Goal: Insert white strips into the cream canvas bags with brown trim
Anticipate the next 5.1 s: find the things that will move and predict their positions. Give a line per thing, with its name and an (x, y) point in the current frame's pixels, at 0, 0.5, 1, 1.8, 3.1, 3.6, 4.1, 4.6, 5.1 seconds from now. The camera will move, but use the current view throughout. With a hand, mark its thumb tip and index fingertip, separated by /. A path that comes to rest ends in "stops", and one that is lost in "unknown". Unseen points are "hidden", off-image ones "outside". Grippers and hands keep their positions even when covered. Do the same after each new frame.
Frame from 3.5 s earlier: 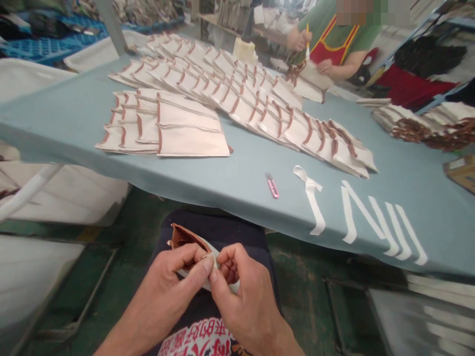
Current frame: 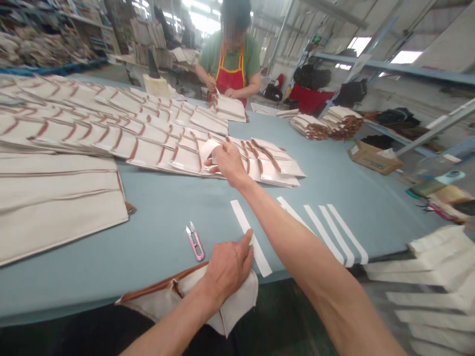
cream canvas bag with brown trim: (189, 295) outside hidden hidden outside hidden outside hidden hidden
left hand: (249, 248)/(250, 231) (176, 284)/(203, 280) outside unknown
right hand: (215, 149)/(210, 151) (105, 270)/(130, 276) outside outside outside outside outside unknown

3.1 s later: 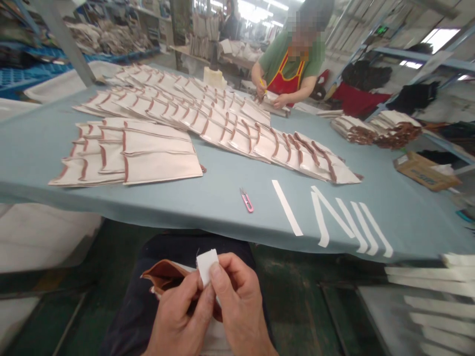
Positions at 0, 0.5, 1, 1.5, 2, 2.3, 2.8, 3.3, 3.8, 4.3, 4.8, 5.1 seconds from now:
cream canvas bag with brown trim: (186, 292) (184, 325) (184, 320) (190, 317) (180, 322) (178, 322) (182, 313) (178, 287) (192, 332) (178, 340) (183, 306) (197, 308)
white fabric strip: (208, 265) (205, 273) (202, 288) (209, 301) (200, 300) (198, 296) (202, 287) (206, 284) (220, 318) outside outside outside
left hand: (209, 281)/(214, 302) (158, 282)/(167, 319) (179, 310)/(175, 333) (193, 292)/(182, 328) (195, 285)/(178, 324) (190, 285)/(171, 324) (193, 282)/(183, 311) (193, 289)/(203, 299) (198, 283)/(202, 297) (177, 307)/(181, 322) (178, 298)/(188, 314) (184, 302)/(201, 300)
right hand: (210, 261)/(202, 279) (205, 260)/(200, 282) (199, 278)/(199, 297) (210, 295)/(207, 311) (203, 291)/(205, 307) (199, 287)/(202, 298) (199, 278)/(202, 287) (203, 275)/(208, 285) (217, 256)/(218, 269) (189, 297)/(190, 291) (188, 304)/(208, 307) (198, 297)/(210, 303)

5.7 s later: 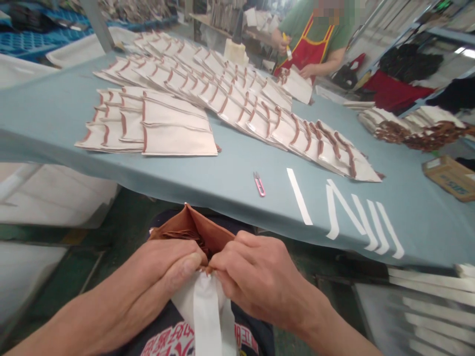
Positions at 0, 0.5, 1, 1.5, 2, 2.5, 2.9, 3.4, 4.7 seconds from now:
cream canvas bag with brown trim: (199, 272) (198, 283) (189, 294) (198, 285) (224, 275) (228, 277) (223, 280) (213, 294) (218, 295)
white fabric strip: (207, 316) (202, 336) outside (210, 336) (258, 303) (257, 274) (261, 279) (251, 263) hidden
left hand: (191, 264)/(202, 274) (210, 276)/(188, 308) (192, 290)/(170, 328) (206, 284)/(179, 302) (199, 234)/(195, 265) (213, 265)/(211, 275) (211, 263)/(202, 273) (226, 261)/(208, 280) (193, 256)/(199, 265)
right hand: (216, 261)/(216, 280) (217, 275)/(220, 296) (196, 284)/(219, 311) (184, 303)/(227, 299) (251, 246)/(259, 266) (244, 230)/(246, 246) (244, 231)/(245, 245) (217, 264)/(233, 263) (215, 251)/(216, 261)

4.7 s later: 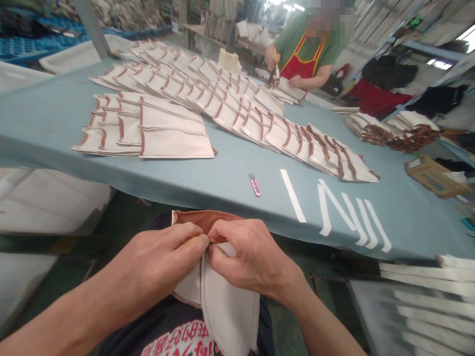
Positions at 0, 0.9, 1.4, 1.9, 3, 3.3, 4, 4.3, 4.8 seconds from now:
cream canvas bag with brown trim: (219, 287) (235, 298) (240, 293) (237, 287) (203, 284) (204, 275) (185, 294) (205, 295) (223, 294)
right hand: (214, 247)/(216, 255) (225, 257)/(225, 270) (233, 260)/(238, 276) (223, 261)/(245, 272) (230, 225)/(236, 240) (224, 217)/(231, 233) (184, 247)/(202, 240) (197, 268)/(224, 264) (225, 264)/(230, 267)

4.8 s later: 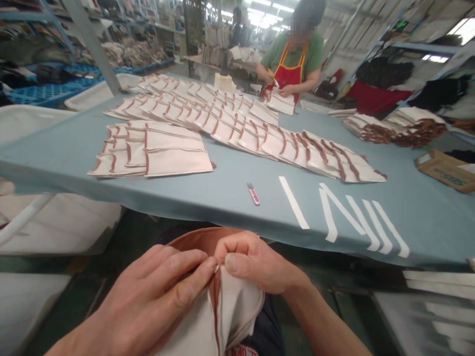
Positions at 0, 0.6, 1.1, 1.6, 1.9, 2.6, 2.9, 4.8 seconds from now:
cream canvas bag with brown trim: (214, 302) (191, 305) (189, 303) (185, 289) (190, 289) (182, 297) (174, 302) (217, 281)
left hand: (184, 280)/(213, 268) (195, 259)/(190, 282) (196, 261)/(181, 285) (169, 217)/(159, 257) (182, 231)/(164, 264) (182, 259)/(164, 273) (177, 259)/(161, 276) unknown
right hand: (208, 269)/(222, 275) (212, 261)/(214, 279) (213, 258)/(208, 272) (213, 247)/(231, 259) (210, 231)/(221, 245) (184, 253)/(193, 247) (164, 283)/(178, 250) (211, 273)/(218, 265)

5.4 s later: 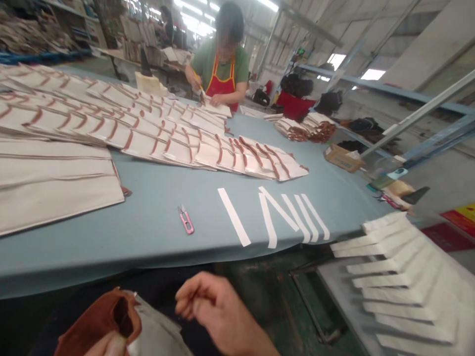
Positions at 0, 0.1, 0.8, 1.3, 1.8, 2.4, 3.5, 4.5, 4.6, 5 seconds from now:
white fabric strip: (234, 217) (234, 217) (226, 209) (149, 318) outside outside outside outside outside outside
right hand: (186, 303)/(177, 296) (208, 255)/(202, 253) (219, 197)/(221, 202) (102, 324)/(132, 323) outside outside outside outside outside outside

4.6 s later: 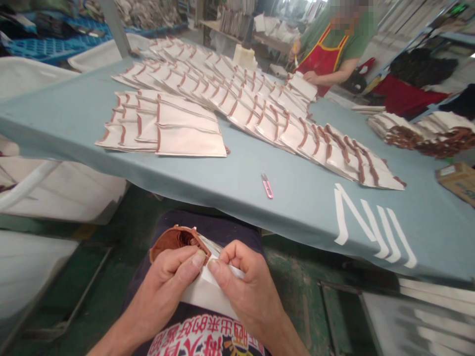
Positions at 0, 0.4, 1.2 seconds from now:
white fabric strip: (217, 268) (215, 262) (214, 277)
left hand: (206, 252)/(190, 287) (202, 249)/(200, 281) (208, 262)/(199, 290)

